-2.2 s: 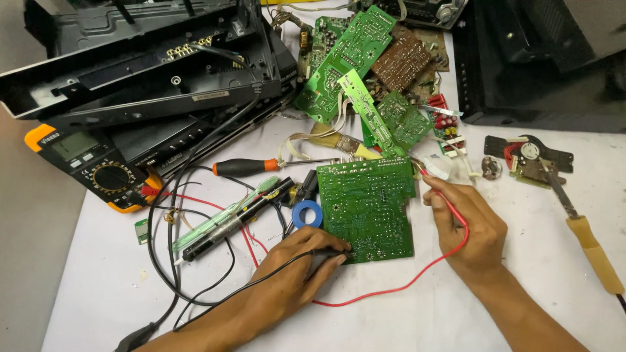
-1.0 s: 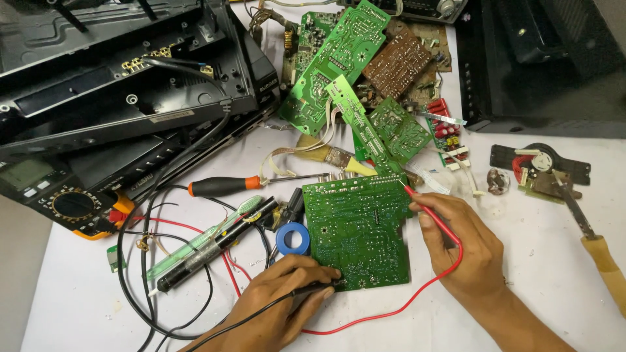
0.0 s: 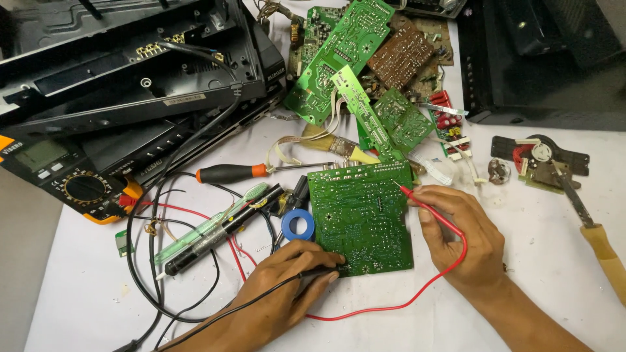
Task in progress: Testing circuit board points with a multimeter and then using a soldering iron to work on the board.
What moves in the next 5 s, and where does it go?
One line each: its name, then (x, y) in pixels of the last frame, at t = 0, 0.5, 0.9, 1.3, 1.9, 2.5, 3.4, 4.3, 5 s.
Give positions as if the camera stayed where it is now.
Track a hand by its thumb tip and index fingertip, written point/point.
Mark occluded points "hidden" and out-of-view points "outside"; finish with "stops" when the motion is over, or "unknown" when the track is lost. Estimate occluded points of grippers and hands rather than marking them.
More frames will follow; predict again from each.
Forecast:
red multimeter probe: (421, 203) (420, 203) (420, 201) (416, 202) (412, 203) stops
right hand: (424, 207)/(417, 197) (422, 206)/(416, 197) (425, 205)/(418, 196) (419, 208)/(412, 197) (417, 211)/(409, 196) (414, 213)/(407, 197) stops

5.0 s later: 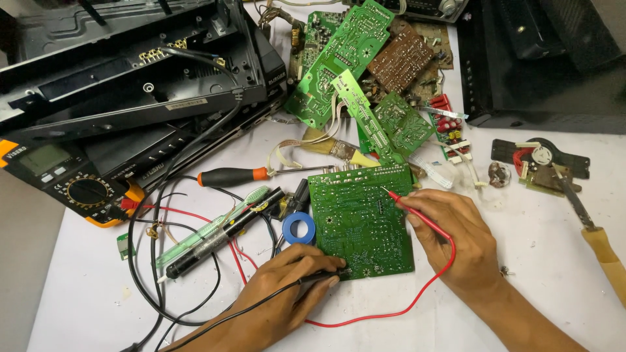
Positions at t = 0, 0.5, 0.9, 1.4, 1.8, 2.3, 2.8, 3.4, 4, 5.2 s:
red multimeter probe: (409, 208) (409, 208) (408, 207) (405, 210) (404, 210) (400, 211) (397, 214) (393, 212) (394, 212) (392, 226)
right hand: (411, 214)/(404, 200) (409, 216)/(403, 200) (412, 216)/(404, 203) (408, 217)/(400, 202) (407, 218)/(399, 205) (404, 219)/(395, 203) (399, 223)/(392, 206) (396, 221)/(388, 204) (396, 220)/(388, 204) (385, 232)/(383, 213)

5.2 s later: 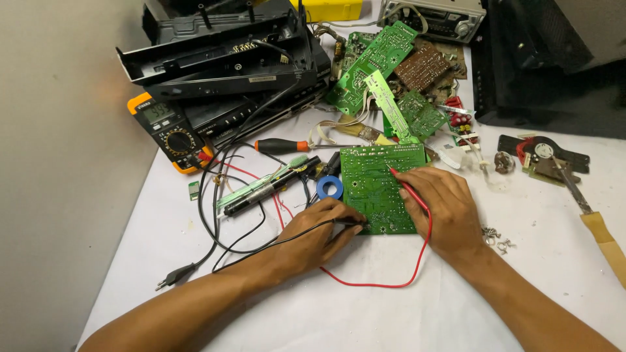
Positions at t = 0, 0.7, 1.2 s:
red multimeter probe: (406, 186) (352, 322) (361, 315)
black multimeter probe: (347, 222) (313, 199) (281, 188)
left hand: (360, 226)/(360, 217) (335, 207)/(341, 200) (307, 193)/(306, 179)
right hand: (400, 190)/(399, 176) (362, 337)/(361, 336) (368, 332)/(359, 324)

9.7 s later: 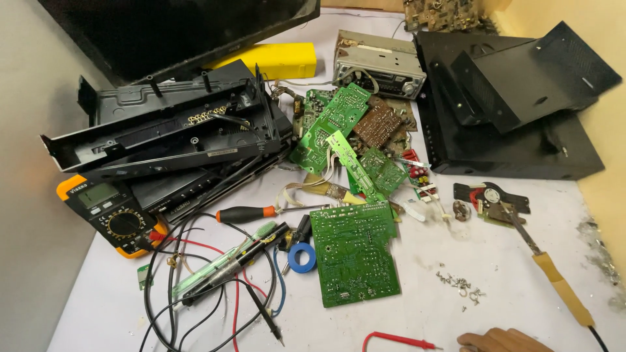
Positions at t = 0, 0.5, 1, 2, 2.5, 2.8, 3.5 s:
soldering iron with wooden handle: (546, 264) (546, 264) (546, 282) outside outside outside (497, 338)
square dark green circuit board: (355, 254) (355, 254) (355, 254) (355, 254) (355, 254) (355, 254) (362, 273)
right hand: outside/(458, 346) (506, 274)/(505, 262) (532, 267)/(532, 257) outside (623, 337)/(607, 318) unknown

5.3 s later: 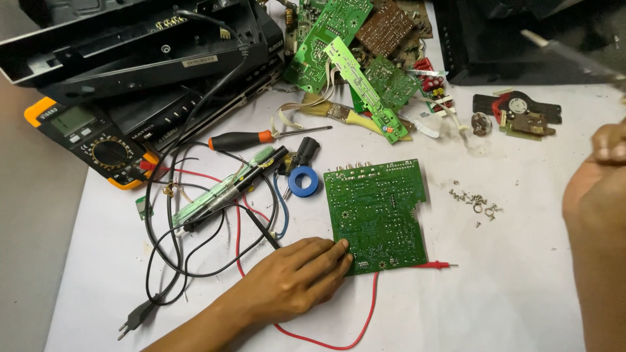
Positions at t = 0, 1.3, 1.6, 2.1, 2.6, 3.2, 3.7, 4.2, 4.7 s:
soldering iron with wooden handle: (602, 75) (482, 224) (475, 228) (472, 233) (473, 229) (469, 229) (468, 231) (464, 233) (463, 233)
left hand: (345, 277)/(350, 259) (337, 266)/(351, 257) (338, 265)/(351, 256) (340, 264)/(352, 255) (339, 264)/(351, 256) (341, 266)/(352, 256) (341, 265)/(351, 256) (339, 268)/(354, 257) (340, 270)/(354, 258)
right hand: (598, 148)/(614, 146) (488, 228)/(500, 219) (483, 233)/(497, 227) (480, 240)/(493, 230) (482, 234)/(495, 227) (478, 236)/(494, 227) (475, 238)/(491, 226) (473, 245)/(487, 229) (471, 246)/(485, 231)

